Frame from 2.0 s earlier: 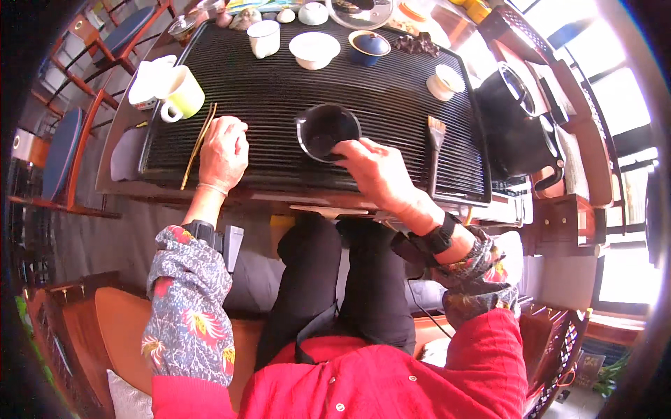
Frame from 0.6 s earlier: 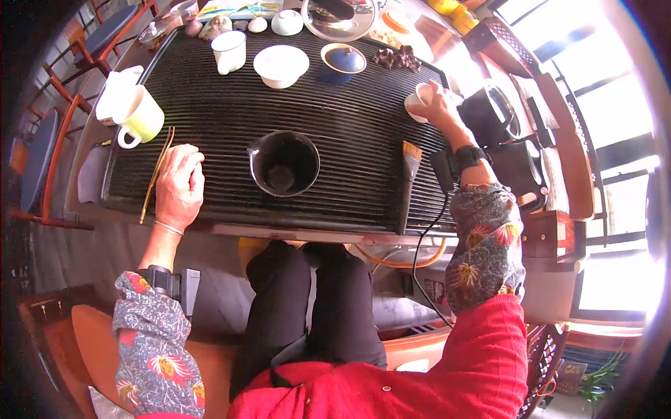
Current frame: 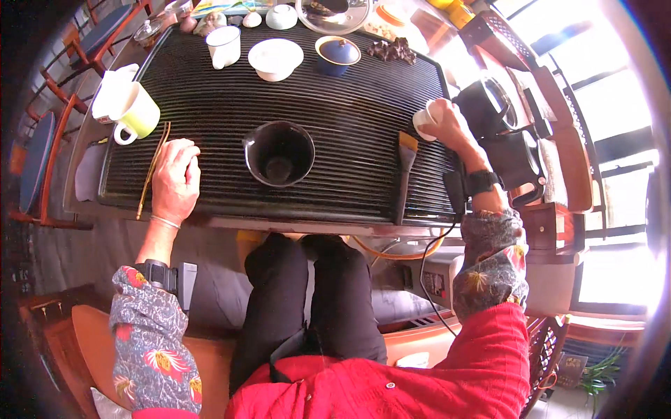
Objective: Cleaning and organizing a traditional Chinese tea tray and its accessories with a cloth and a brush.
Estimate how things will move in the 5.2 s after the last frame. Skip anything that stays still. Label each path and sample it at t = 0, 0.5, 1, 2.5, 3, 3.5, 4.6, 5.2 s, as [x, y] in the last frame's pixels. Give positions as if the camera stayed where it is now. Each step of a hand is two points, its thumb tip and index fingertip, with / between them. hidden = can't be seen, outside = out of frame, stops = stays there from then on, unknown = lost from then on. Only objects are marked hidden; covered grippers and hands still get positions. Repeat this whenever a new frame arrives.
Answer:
wooden-handled tea brush: [405, 174] [405, 174] [399, 174] [382, 96] [393, 82] [426, 97] [439, 171] [436, 193]
right hand: [420, 129]/[434, 103] [421, 196]/[408, 184] [393, 224]/[392, 205] [417, 98]/[398, 91] [424, 84]/[412, 77] [443, 86]/[442, 89] [465, 193]/[457, 174] [437, 226]/[443, 206]

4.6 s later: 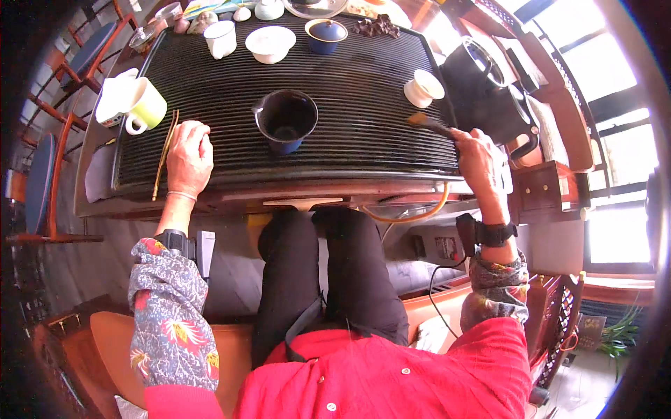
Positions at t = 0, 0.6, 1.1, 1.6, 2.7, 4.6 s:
wooden-handled tea brush: [436, 127] [430, 145] [449, 168] [412, 152] [365, 33] [437, 31]
left hand: [205, 136]/[206, 130] [201, 136]/[203, 130] [196, 134]/[198, 129] [267, 167]/[278, 159] [375, 27]/[367, 30] [452, 38]/[440, 37]
right hand: [464, 147]/[454, 131] [442, 182]/[445, 162] [437, 191]/[450, 178] [427, 168]/[417, 161] [290, 228]/[288, 228] [312, 222]/[307, 223]

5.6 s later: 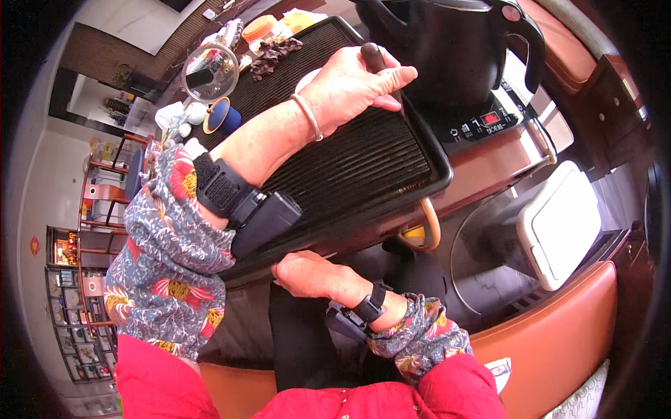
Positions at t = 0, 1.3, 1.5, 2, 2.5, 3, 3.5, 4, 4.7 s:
wooden-handled tea brush: [382, 71] [294, 184] [261, 195] [303, 171] [230, 171] [220, 160] [227, 132] [242, 92] [234, 102]
left hand: [413, 71]/[403, 79] [290, 179]/[304, 174] [252, 185]/[262, 181] [281, 160]/[299, 160] [238, 157]/[235, 161] [227, 139]/[225, 150] [236, 103]/[231, 113] [249, 68]/[242, 76] [247, 74]/[238, 81]
right hand: [280, 284]/[288, 279] [296, 281]/[295, 280] [301, 284]/[299, 281] [299, 283]/[297, 281] [297, 283]/[297, 282] [294, 285]/[296, 281] stops

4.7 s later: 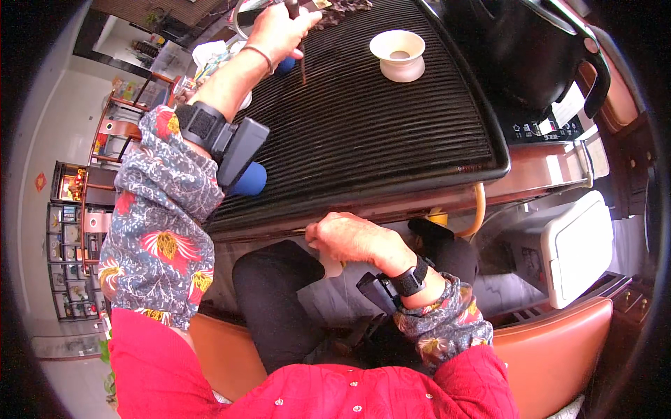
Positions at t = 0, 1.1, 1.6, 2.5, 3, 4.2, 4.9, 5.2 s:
wooden-handled tea brush: [299, 42] [324, 56] [296, 107] [345, 104] [382, 86] [212, 110] [229, 102] [239, 95]
left hand: [321, 17]/[307, 22] [349, 34]/[339, 44] [322, 78]/[306, 92] [381, 81]/[364, 91] [419, 46]/[405, 61] [213, 93]/[209, 96] [225, 84]/[226, 88] [234, 74]/[235, 78]

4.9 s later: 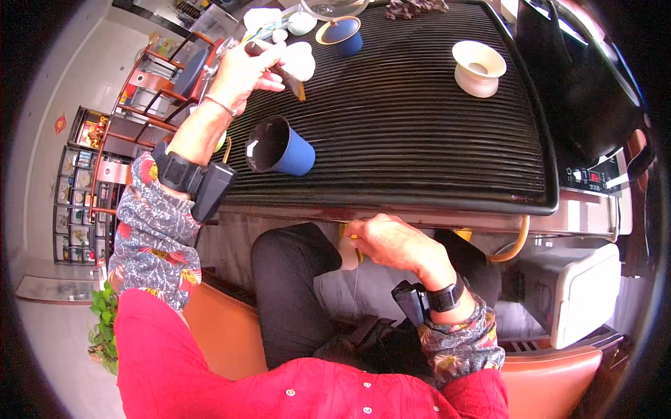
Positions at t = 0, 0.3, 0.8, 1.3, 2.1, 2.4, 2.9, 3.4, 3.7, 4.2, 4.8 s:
wooden-handled tea brush: [279, 71] [292, 66] [351, 50] [403, 53] [421, 57] [412, 73] [466, 83] [452, 142] [453, 138] [448, 150] [448, 150]
left hand: [281, 51]/[280, 56] [295, 42]/[293, 47] [367, 27]/[357, 36] [417, 9]/[408, 15] [442, 29]/[432, 43] [450, 47]/[430, 63] [497, 45]/[478, 62] [445, 199]/[454, 189] [443, 197]/[465, 177] [277, 201]/[281, 194] [288, 161]/[284, 153]
right hand: [358, 245]/[353, 238] [357, 243]/[351, 237] [359, 245]/[352, 237] [352, 247]/[357, 242] [356, 249]/[357, 242] [358, 249]/[360, 242] [355, 248]/[359, 240] [358, 243]/[346, 226] [356, 242]/[350, 226] [468, 246]/[468, 239] [488, 120]/[524, 82]

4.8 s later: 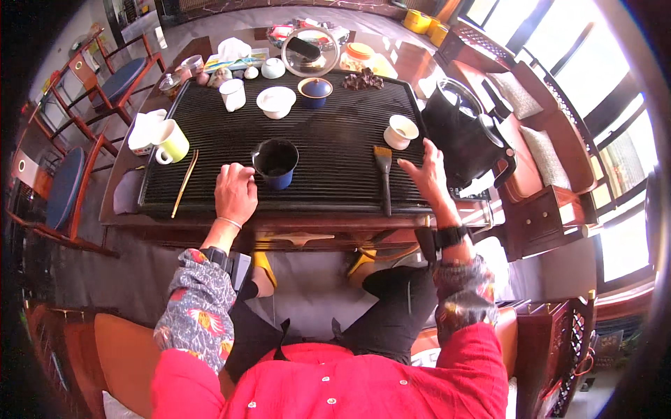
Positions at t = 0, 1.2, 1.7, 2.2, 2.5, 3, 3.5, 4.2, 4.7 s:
white tea strainer on stand: [401, 132] [389, 106] [375, 101] stops
blue lidded gaiwan: [315, 92] [315, 92] [315, 92] [315, 91] [337, 91] [352, 94] [339, 95] stops
white porcelain gaiwan: [276, 102] [276, 102] [276, 102] [276, 102] [276, 102] [276, 102] [276, 102] [304, 97] [330, 119]
right hand: [402, 163]/[427, 141] [384, 111]/[403, 90] [352, 101]/[361, 70] [311, 99]/[325, 70] [332, 94]/[346, 79] [346, 97]/[361, 79] [293, 110]/[291, 69] [304, 111]/[304, 79] [329, 138]/[330, 102]

